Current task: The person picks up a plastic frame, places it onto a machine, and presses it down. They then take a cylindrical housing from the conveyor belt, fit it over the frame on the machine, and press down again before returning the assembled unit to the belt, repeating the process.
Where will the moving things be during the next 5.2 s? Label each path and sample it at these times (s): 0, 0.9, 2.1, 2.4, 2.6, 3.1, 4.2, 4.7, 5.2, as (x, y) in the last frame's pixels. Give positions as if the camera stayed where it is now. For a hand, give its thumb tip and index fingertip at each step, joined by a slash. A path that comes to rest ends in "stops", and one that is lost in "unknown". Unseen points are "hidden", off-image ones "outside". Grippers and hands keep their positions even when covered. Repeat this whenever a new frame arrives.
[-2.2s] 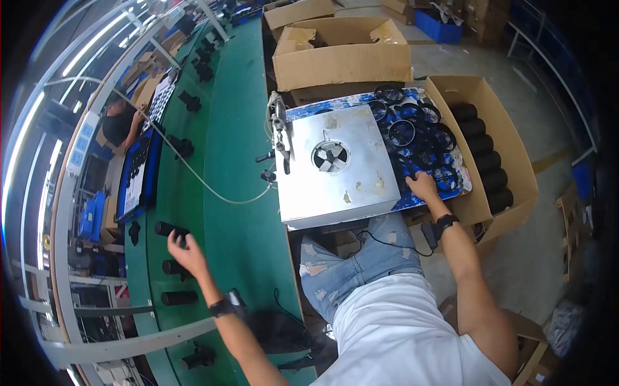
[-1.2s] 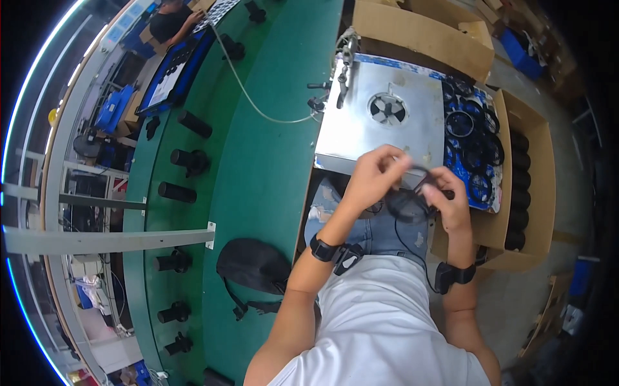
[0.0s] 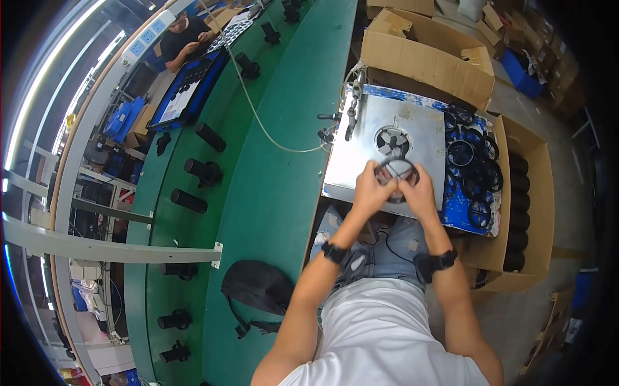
black plastic ring frame: (397, 179) (395, 143) (392, 138) (388, 139) (399, 140) (391, 141) stops
black cylindrical housing: (210, 137) (210, 137) (210, 137) (210, 137) (210, 137) (210, 137) (204, 104) (210, 94) (220, 97)
left hand: (395, 179)/(381, 176) (382, 138)/(383, 120) (321, 101)/(316, 99) (312, 97)/(315, 103) (330, 85)/(329, 82) (394, 164)/(387, 154) (230, 114)/(221, 102) (236, 100)/(223, 88) (240, 100)/(231, 95)
right hand: (399, 179)/(406, 178) (396, 157)/(414, 136) (382, 156)/(406, 121) (377, 155)/(400, 122) (397, 148)/(410, 127) (400, 143)/(403, 137) (419, 185)/(425, 165) (417, 187)/(426, 164) (411, 195)/(419, 171)

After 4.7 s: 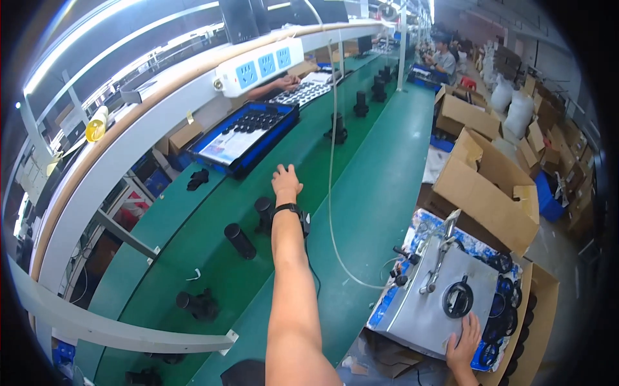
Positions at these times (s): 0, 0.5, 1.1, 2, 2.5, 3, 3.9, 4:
black cylindrical housing: (284, 179) (300, 196) outside (506, 321) (474, 304) stops
left hand: (298, 188)/(289, 167) (306, 192)/(299, 183) (446, 318)/(456, 302) (383, 362)/(393, 363) (381, 365)/(386, 365) (380, 362)/(386, 362) (397, 261)/(397, 256) (396, 254)/(394, 248)
right hand: (454, 340)/(469, 320) (447, 346)/(461, 326) (455, 345)/(455, 324) (500, 288)/(508, 275) (456, 282)/(472, 274) (457, 283)/(467, 273) (455, 289)/(466, 281) (453, 289)/(464, 280)

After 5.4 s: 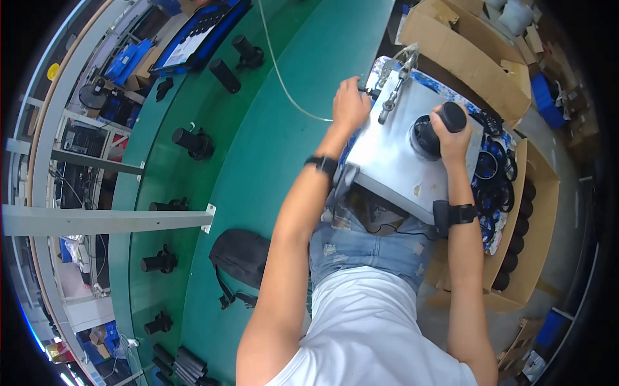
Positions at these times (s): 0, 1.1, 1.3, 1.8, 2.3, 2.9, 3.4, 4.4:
black plastic ring frame: (425, 139) (425, 139) (546, 57) (346, 196) (197, 169) (205, 142) stops
black cylindrical housing: (444, 124) (442, 120) hidden (350, 169) (186, 160) (194, 136) stops
silver metal press machine: (416, 145) (416, 145) (416, 145) (416, 145) (416, 145) (409, 145) (410, 127) (407, 126)
black-handled valve lever: (365, 89) (356, 89) (356, 90) (344, 81) stops
left hand: (362, 98)/(357, 82) (350, 89)/(353, 86) (348, 92)/(351, 89) (360, 186)/(346, 148) (198, 151)/(183, 160) (330, 131)/(330, 126) (356, 135)/(351, 119) (257, 77)/(258, 77)
right hand: (432, 114)/(440, 109) (443, 103)/(452, 96) unknown

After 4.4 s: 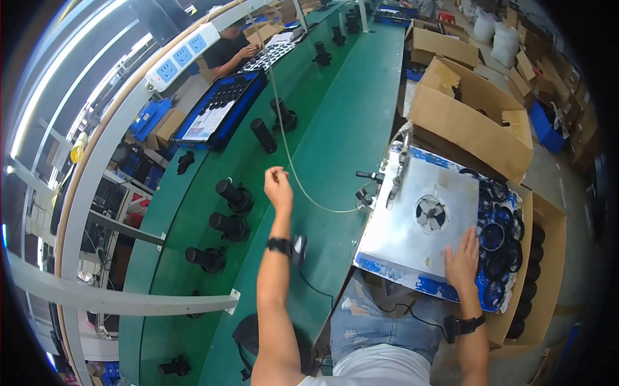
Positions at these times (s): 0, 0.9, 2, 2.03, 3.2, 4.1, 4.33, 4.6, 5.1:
black cylindrical housing: (263, 136) (266, 133) (300, 223) stops
black plastic ring frame: hidden hidden hidden hidden (489, 235) (459, 317) (457, 325) (446, 318) (432, 298)
left hand: (284, 172)/(285, 172) (265, 131)/(258, 118) (304, 214)/(290, 200) (304, 214)/(290, 199) (367, 321)/(372, 309) (449, 296)/(457, 296) (453, 308)/(452, 311) (448, 305)/(443, 302) (426, 302)/(428, 284)
right hand: (451, 251)/(470, 230) (455, 246)/(472, 224) (446, 230)/(465, 214) (446, 230)/(465, 214) (486, 235)/(493, 224) (484, 327)/(493, 296) (487, 316)/(476, 295) (444, 324)/(459, 300) (436, 305)/(447, 291)

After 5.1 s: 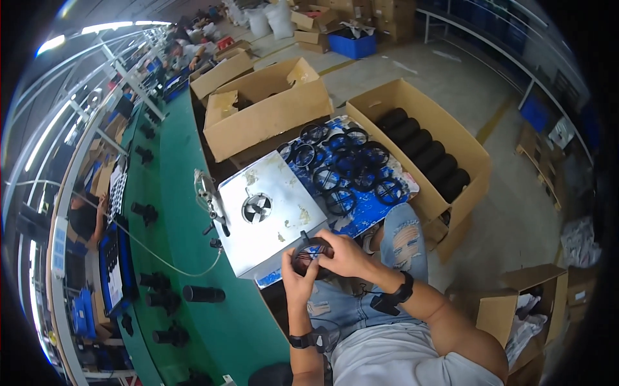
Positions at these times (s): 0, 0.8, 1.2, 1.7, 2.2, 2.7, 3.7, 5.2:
black cylindrical housing: (204, 294) (204, 294) (204, 294) (204, 294) (204, 294) (204, 294) (204, 294) (301, 214)
black plastic ring frame: (311, 257) (255, 205) (259, 203) (258, 207) (257, 207) (254, 207) stops
left hand: (314, 263)/(300, 252) (253, 209)/(243, 197) (250, 209)/(243, 196) (207, 225)/(203, 219) (192, 216)/(195, 217) (262, 227)/(256, 217) (227, 249)/(217, 240) (313, 258)/(288, 239)
right hand: (317, 258)/(315, 241) (264, 203)/(259, 190) (265, 201)/(260, 186) (266, 224)/(265, 185) (263, 224)/(263, 187) (264, 198)/(265, 186) (273, 196)/(280, 194) (304, 203)/(290, 194)

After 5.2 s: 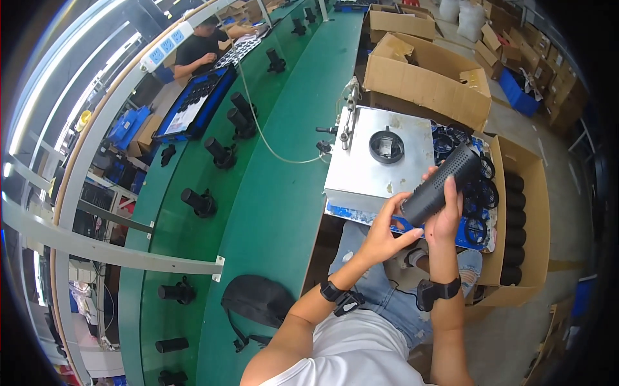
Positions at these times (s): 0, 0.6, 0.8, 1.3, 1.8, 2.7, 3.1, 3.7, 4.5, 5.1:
black cylindrical housing: (440, 185) (415, 183) (411, 135) (393, 132) (390, 131) (394, 132) (394, 131) (398, 133) (362, 203) (225, 188)
black plastic ring frame: (387, 147) (387, 147) (387, 147) (387, 147) (387, 147) (387, 147) (387, 147) (388, 148) (358, 225) (232, 195)
left hand: (415, 226)/(408, 195) (368, 181)/(393, 205) (355, 160)/(353, 162) (352, 171)/(350, 165) (352, 172)/(351, 167) (350, 172)/(348, 164) (316, 119)/(315, 117) (331, 129)/(326, 126) (369, 236)/(351, 194) (236, 183)/(217, 183)
right hand: (451, 180)/(441, 163) (442, 180)/(429, 139) (417, 136)/(423, 115) (377, 133)/(388, 123) (380, 130)/(379, 117) (378, 126)/(387, 117) (381, 125)/(387, 117) (385, 129)/(393, 120) (343, 200)/(350, 180) (423, 226)/(420, 222)

